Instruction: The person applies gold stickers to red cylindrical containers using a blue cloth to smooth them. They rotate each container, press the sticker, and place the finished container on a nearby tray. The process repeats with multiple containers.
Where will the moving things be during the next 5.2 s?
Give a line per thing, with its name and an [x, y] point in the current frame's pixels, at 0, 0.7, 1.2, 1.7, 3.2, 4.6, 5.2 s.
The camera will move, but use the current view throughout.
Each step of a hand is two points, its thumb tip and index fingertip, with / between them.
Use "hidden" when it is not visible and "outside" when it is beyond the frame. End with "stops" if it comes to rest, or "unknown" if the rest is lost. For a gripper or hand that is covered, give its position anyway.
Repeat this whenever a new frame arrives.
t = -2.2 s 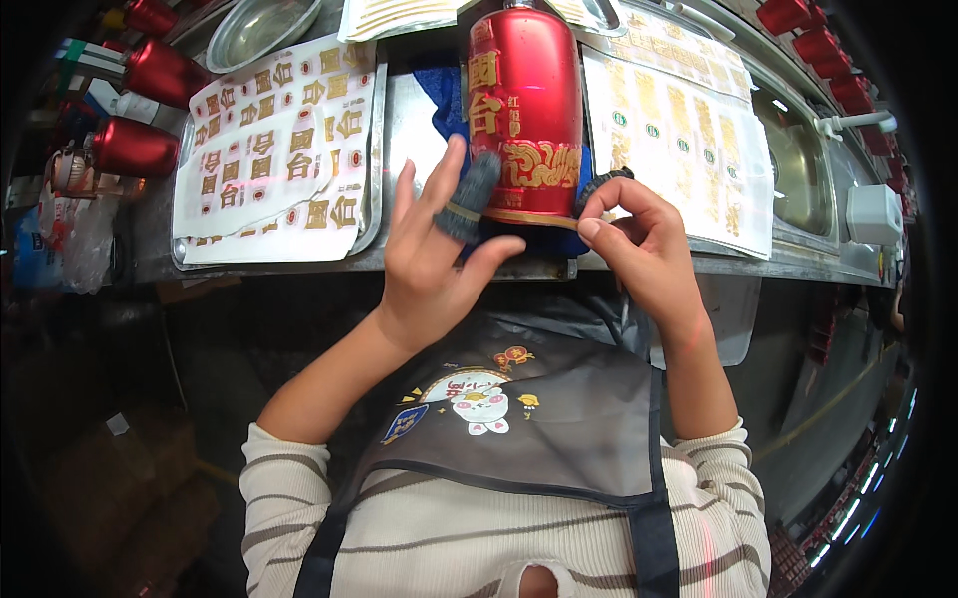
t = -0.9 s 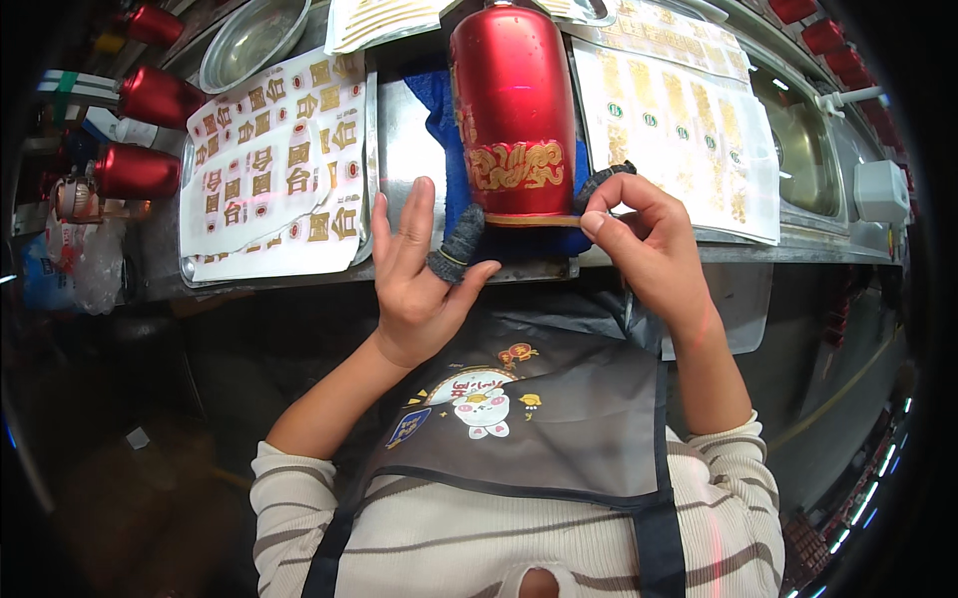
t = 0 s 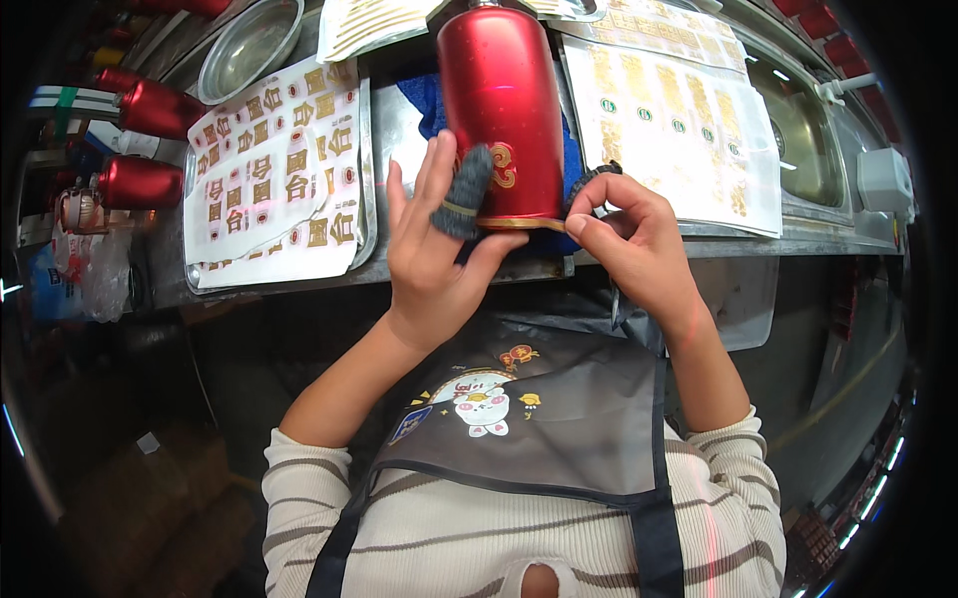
left hand: [508, 237]/[488, 166] [508, 259]/[513, 224] [509, 238]/[484, 177] [494, 267]/[477, 235] [509, 254]/[522, 226] [514, 263]/[509, 232] [521, 244]/[484, 151]
right hand: [572, 222]/[577, 222] [582, 209]/[588, 215] [572, 225]/[579, 223] [586, 214]/[590, 221] [582, 217]/[584, 218] [556, 208]/[579, 180] [585, 215]/[590, 184]

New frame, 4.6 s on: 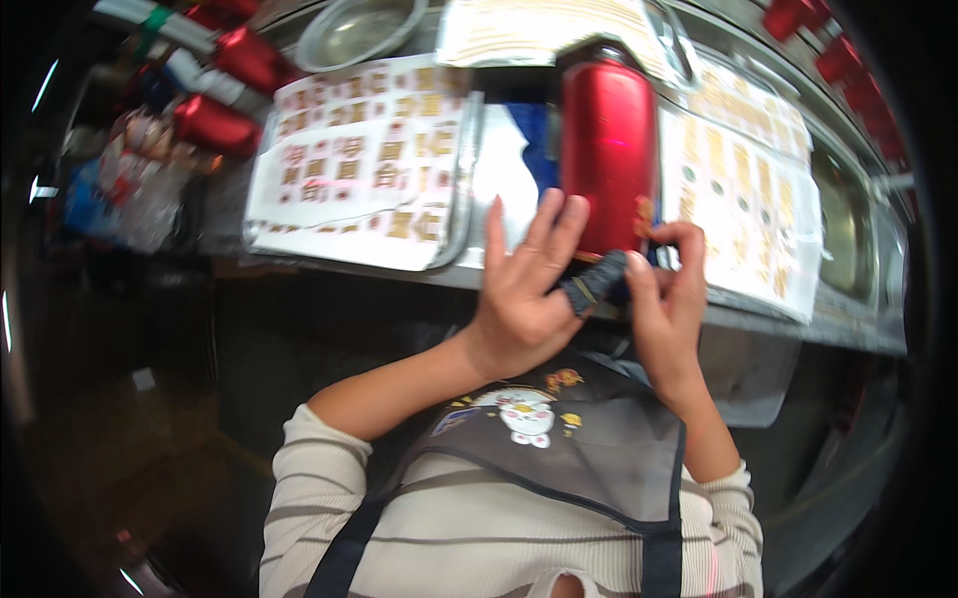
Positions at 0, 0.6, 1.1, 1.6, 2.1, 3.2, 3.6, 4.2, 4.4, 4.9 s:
thin gold strip sticker: [590, 257] [605, 264] [598, 268] [602, 267] [565, 263] [590, 266] [596, 269] [612, 274] [612, 275] [600, 272]
dark blue scraper card: hidden hidden hidden hidden hidden hidden hidden [633, 361] [631, 362] [652, 351]
left hand: [580, 297]/[584, 268] [595, 281]/[581, 190] [578, 259]/[552, 165] [600, 265]/[558, 163] [612, 265]/[574, 190] [582, 280]/[565, 191] [585, 278]/[587, 202] [598, 276]/[599, 222] [596, 278]/[594, 223] [593, 300]/[593, 207]
right hand: [630, 255]/[653, 235] [653, 267]/[662, 241] [626, 266]/[646, 243] [620, 266]/[644, 242] [608, 265]/[634, 241] [604, 287]/[647, 259] [618, 275]/[644, 283] [631, 270]/[642, 285] [629, 272]/[639, 284] [650, 264]/[655, 255]

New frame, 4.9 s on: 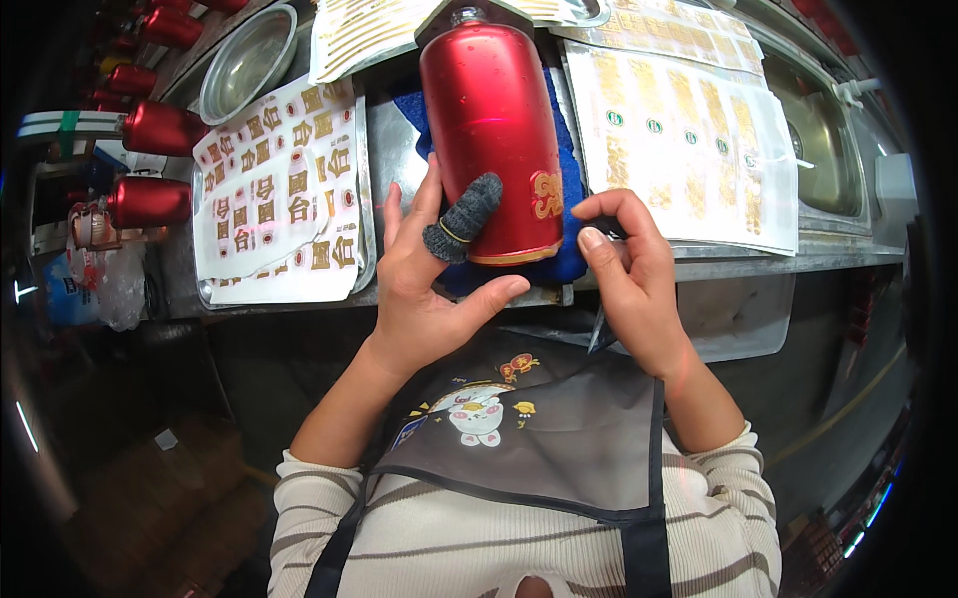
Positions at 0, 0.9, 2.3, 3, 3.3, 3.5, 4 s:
red bottle: [493, 139] [488, 139] [482, 138] [472, 140] [476, 137] stops
thin gold strip sticker: [518, 257] [522, 258] [478, 254] [488, 243] [491, 248] [493, 252] [501, 247]
dark blue scraper card: [597, 329] [594, 334] [569, 338] hidden hidden hidden hidden
left hand: [520, 287]/[493, 189] [500, 268]/[472, 191] [472, 295]/[484, 253] [473, 258]/[477, 182] [507, 255]/[448, 145] [519, 248]/[459, 145] [528, 264]/[460, 141]
right hand: [575, 235]/[583, 220] [551, 246]/[567, 219] [537, 235]/[559, 212] [531, 306]/[521, 286] [555, 289]/[554, 264] [552, 295]/[551, 269] [561, 295]/[557, 274]

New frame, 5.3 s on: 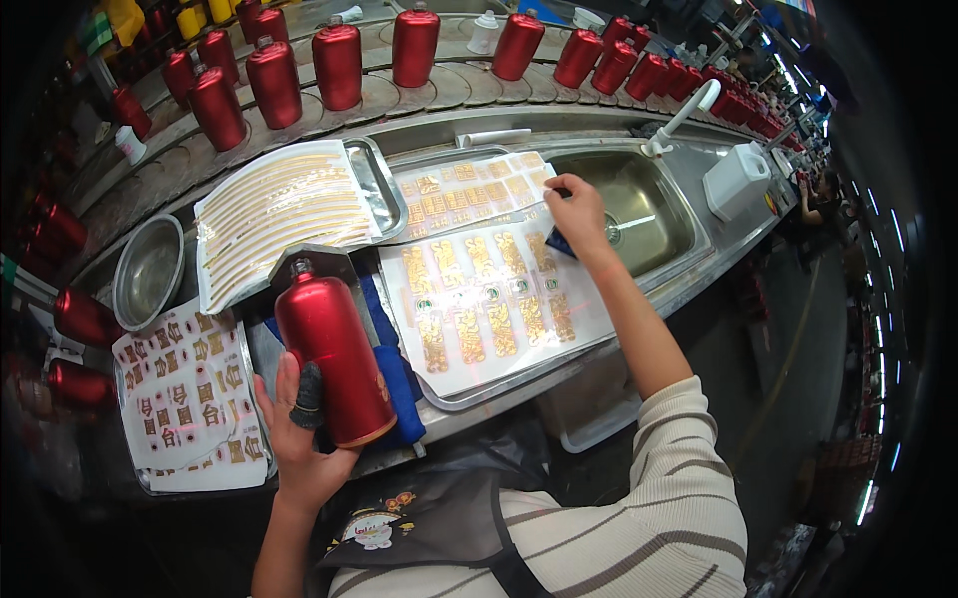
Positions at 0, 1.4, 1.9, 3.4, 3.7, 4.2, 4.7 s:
gold square character sticker: [554, 191] [598, 177] [429, 287] [336, 325] [333, 323] [335, 328] [338, 333]
dark blue scraper card: [558, 242] [622, 214] [520, 332] [418, 381] [415, 379] [417, 381] [415, 390]
left hand: [361, 428]/[314, 364] [382, 429]/[326, 357] [387, 414]/[312, 350] [331, 354]/[311, 325] [328, 352]/[310, 326] [327, 356]/[311, 328] [328, 361]/[313, 335]
right hand: [547, 192]/[549, 186] [598, 170]/[607, 175] [436, 286]/[457, 268] [343, 328]/[367, 290] stops

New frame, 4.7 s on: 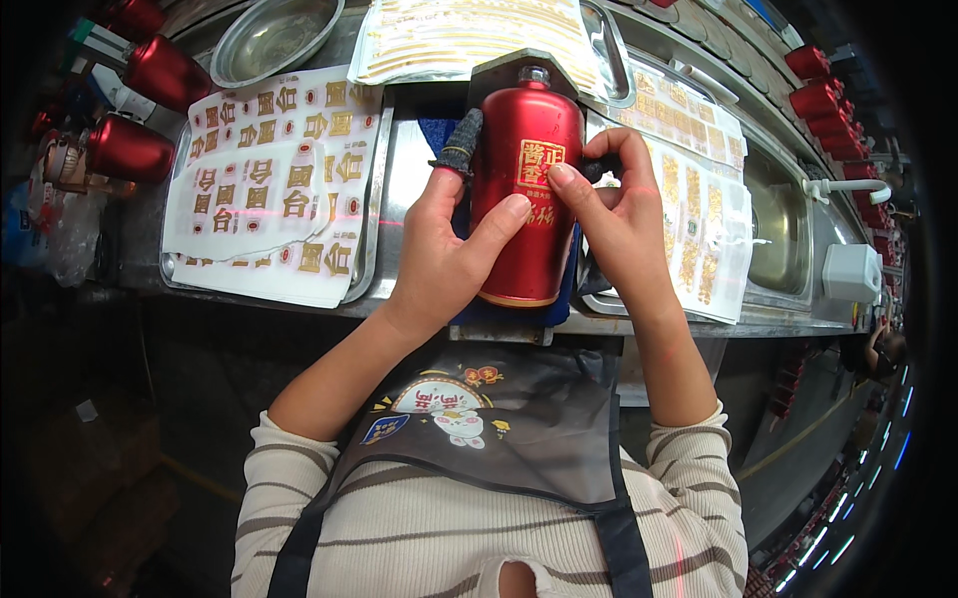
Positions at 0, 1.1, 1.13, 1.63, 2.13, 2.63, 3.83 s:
thin gold strip sticker: [519, 300] [513, 303] [512, 303] [501, 301] [498, 300] [502, 299] [511, 299]
dark blue scraper card: [593, 278] [629, 221] [625, 230] [565, 282] [561, 280] [566, 277] [591, 285]
left hand: [522, 200]/[503, 162] [504, 214]/[491, 140] [508, 216]/[490, 140] [520, 222]/[497, 158] [520, 223]/[495, 153] [520, 222]/[497, 167] [519, 226]/[493, 142]
right hand: [554, 169]/[587, 154] [656, 197]/[630, 182] [644, 211]/[629, 185] [554, 277]/[588, 243] [550, 274]/[584, 241] [566, 276]/[593, 243] [593, 288]/[623, 246]

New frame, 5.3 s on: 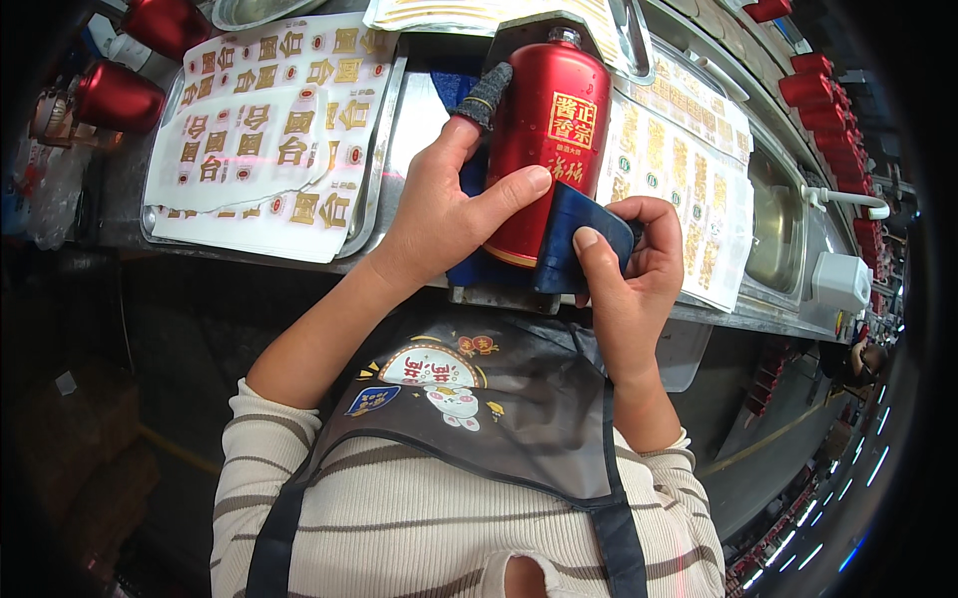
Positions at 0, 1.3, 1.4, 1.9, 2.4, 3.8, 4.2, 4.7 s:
dark blue scraper card: [579, 239] [592, 210] [591, 211] [579, 254] [582, 240] stops
right hand: [579, 233]/[608, 208] [576, 120]/[608, 137] [578, 121]/[608, 137] [570, 252]/[601, 209] [579, 236]/[610, 201] [580, 234]/[611, 203] [580, 234]/[607, 203] [584, 240]/[616, 205]

